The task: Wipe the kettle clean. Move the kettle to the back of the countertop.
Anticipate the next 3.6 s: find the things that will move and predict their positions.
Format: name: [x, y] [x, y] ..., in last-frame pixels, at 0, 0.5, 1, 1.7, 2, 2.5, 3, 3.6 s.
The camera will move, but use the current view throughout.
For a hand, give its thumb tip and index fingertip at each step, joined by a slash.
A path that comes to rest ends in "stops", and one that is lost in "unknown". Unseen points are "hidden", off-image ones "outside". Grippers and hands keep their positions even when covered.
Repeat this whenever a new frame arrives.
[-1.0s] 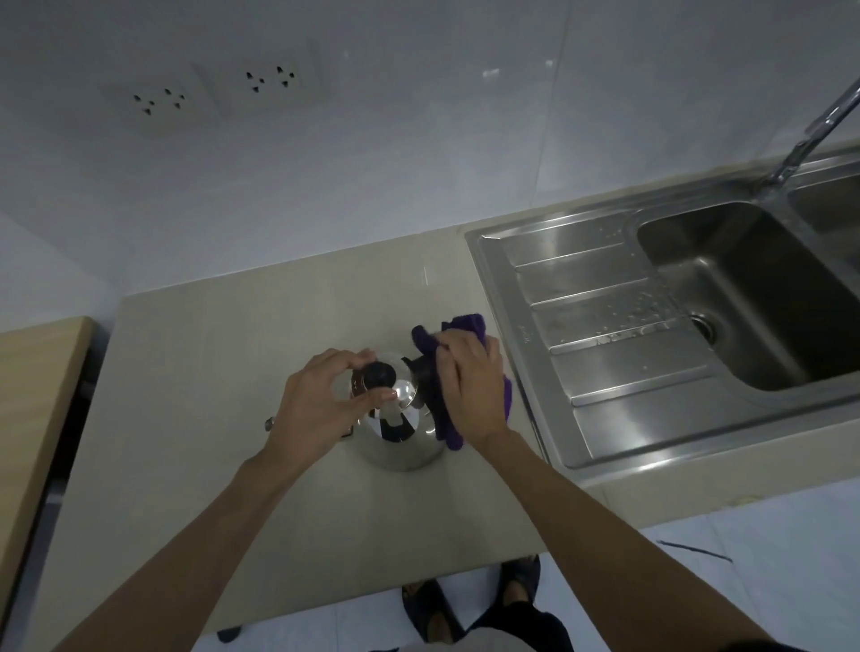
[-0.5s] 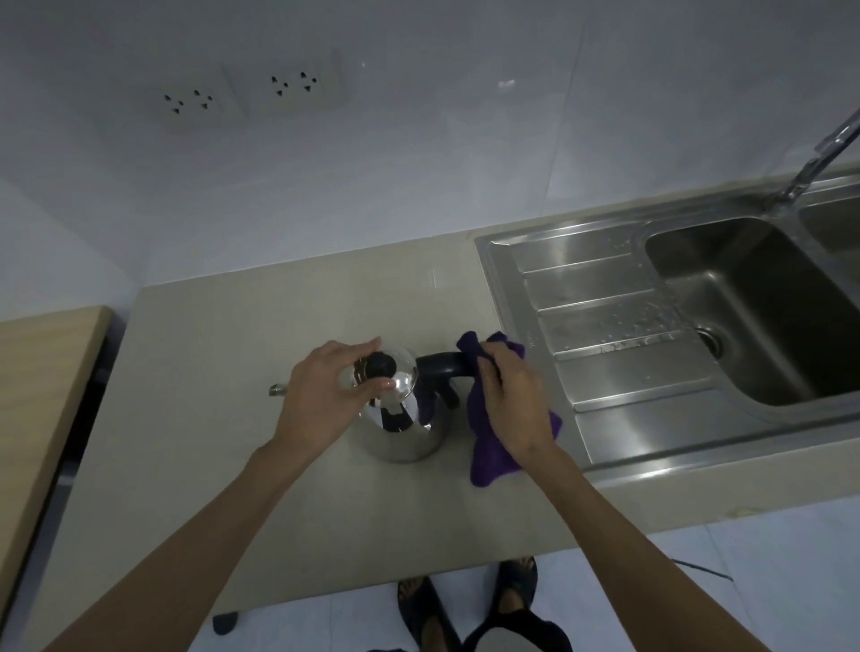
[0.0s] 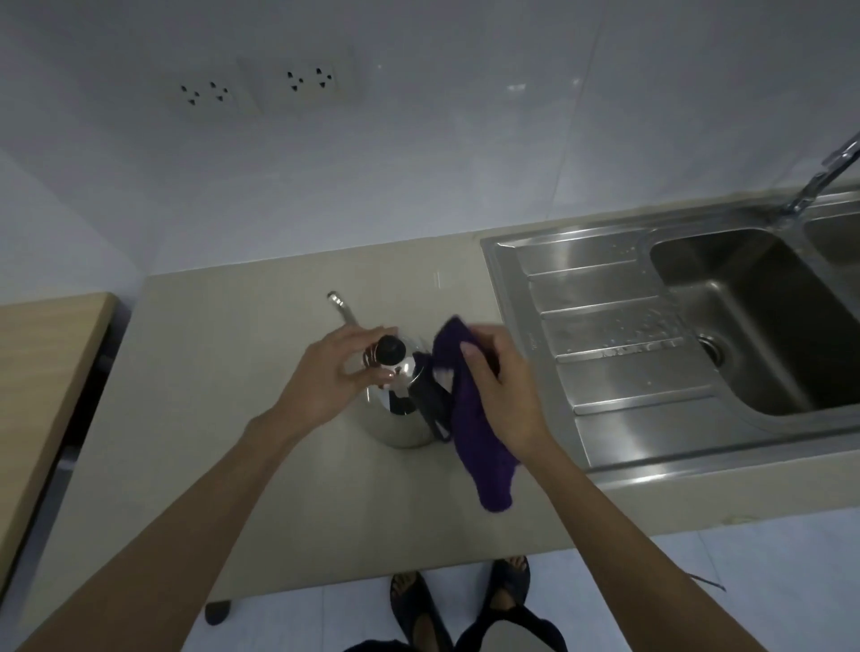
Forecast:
steel gooseneck kettle: [399, 391] [397, 380] [397, 382] [403, 374] [403, 374] [403, 374] [398, 376] [374, 314]
purple cloth: [473, 414] [446, 392] [466, 410] [564, 425] [582, 412] [584, 409] [568, 390] [568, 390]
left hand: [392, 377]/[397, 329] [393, 361]/[396, 339] [387, 361]/[391, 340] [378, 355]/[380, 322] [376, 356]/[377, 323] [376, 359]/[368, 322] [409, 429]/[392, 414] [320, 335]/[320, 331]
right hand: [465, 348]/[456, 336] [446, 407]/[436, 386] [437, 470]/[419, 441] [552, 371]/[536, 352] [540, 389]/[547, 364] [541, 412]/[553, 376] [426, 317]/[428, 323] [396, 275]/[396, 294]

